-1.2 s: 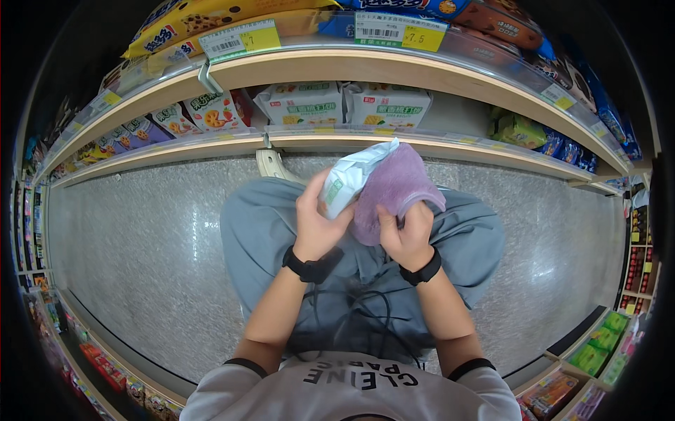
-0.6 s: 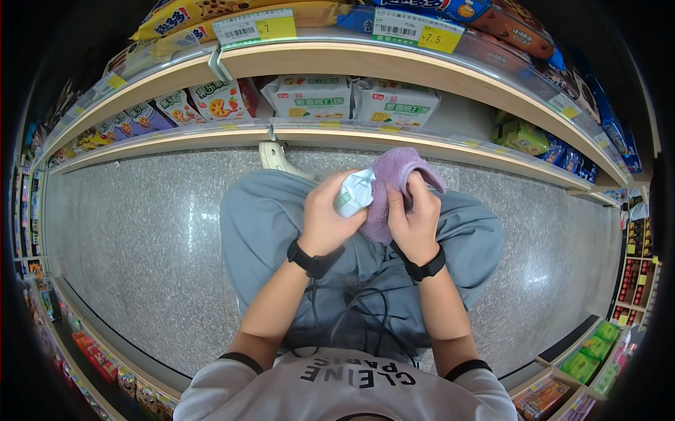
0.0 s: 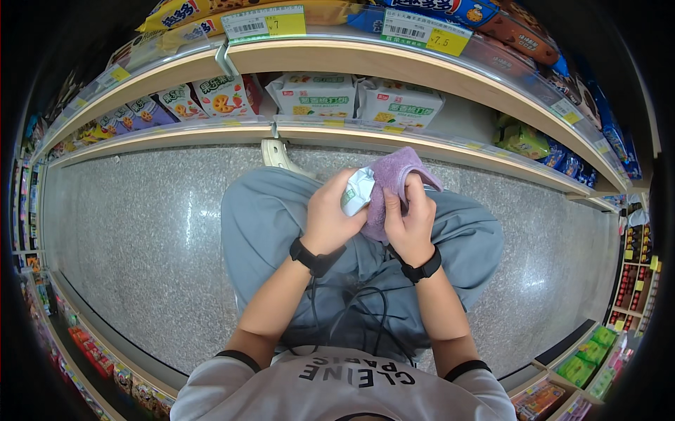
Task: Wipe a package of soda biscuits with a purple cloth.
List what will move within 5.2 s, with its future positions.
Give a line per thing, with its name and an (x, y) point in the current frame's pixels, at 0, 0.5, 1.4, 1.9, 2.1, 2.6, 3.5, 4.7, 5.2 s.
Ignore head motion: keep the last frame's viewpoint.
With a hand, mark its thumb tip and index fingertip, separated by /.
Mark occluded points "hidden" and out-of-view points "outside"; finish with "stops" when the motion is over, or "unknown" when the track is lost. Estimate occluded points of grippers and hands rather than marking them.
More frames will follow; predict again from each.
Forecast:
white and green soda biscuit package: (358, 191) (357, 190) (371, 178) (386, 186) (390, 186) (350, 166) (356, 175) (367, 182) (369, 190)
purple cloth: (398, 183) (395, 184) (385, 212) (392, 217) (395, 218) (394, 205) (385, 182) (400, 191) (399, 204)
left hand: (366, 202)/(359, 172) (368, 203)/(361, 173) (358, 195)/(366, 166) (371, 200)/(384, 174) (378, 200)/(387, 173) (354, 175)/(331, 150) (365, 191)/(354, 160) (372, 199)/(362, 167) (376, 208)/(369, 169)
right hand: (387, 189)/(394, 184) (386, 195)/(393, 186) (391, 192)/(389, 178) (403, 189)/(403, 189) (404, 188)/(406, 187) (396, 179)/(424, 156) (372, 198)/(380, 180) (414, 161)/(418, 150) (413, 170)/(409, 166)

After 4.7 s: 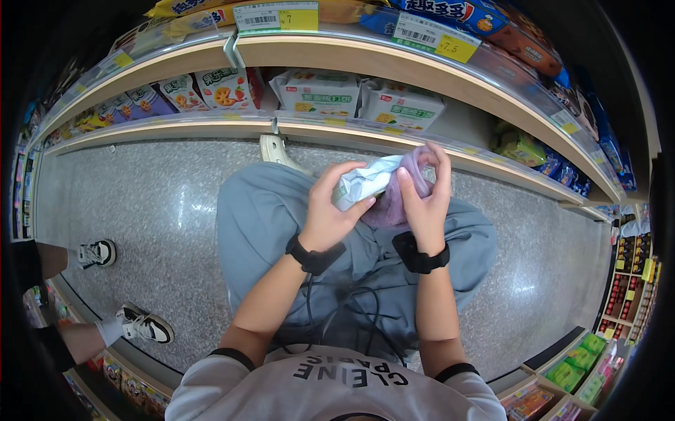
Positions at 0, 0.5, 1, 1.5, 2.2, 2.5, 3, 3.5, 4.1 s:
white and green soda biscuit package: (366, 181) (368, 190) (345, 207) (304, 286) (377, 184) (360, 166) (365, 179) (375, 193) (389, 213)
purple cloth: (399, 192) (397, 205) (393, 206) (396, 208) (402, 210) (424, 197) (398, 187) (410, 185) (436, 170)
left hand: (370, 199)/(362, 166) (375, 208)/(369, 169) (170, 355)/(186, 59) outside (377, 208)/(371, 164) (341, 167)/(347, 151) (368, 180)/(370, 161) (374, 199)/(381, 173) (390, 237)/(400, 184)
right hand: (414, 163)/(418, 152) (412, 172)/(408, 168) (403, 170)/(399, 169) unknown

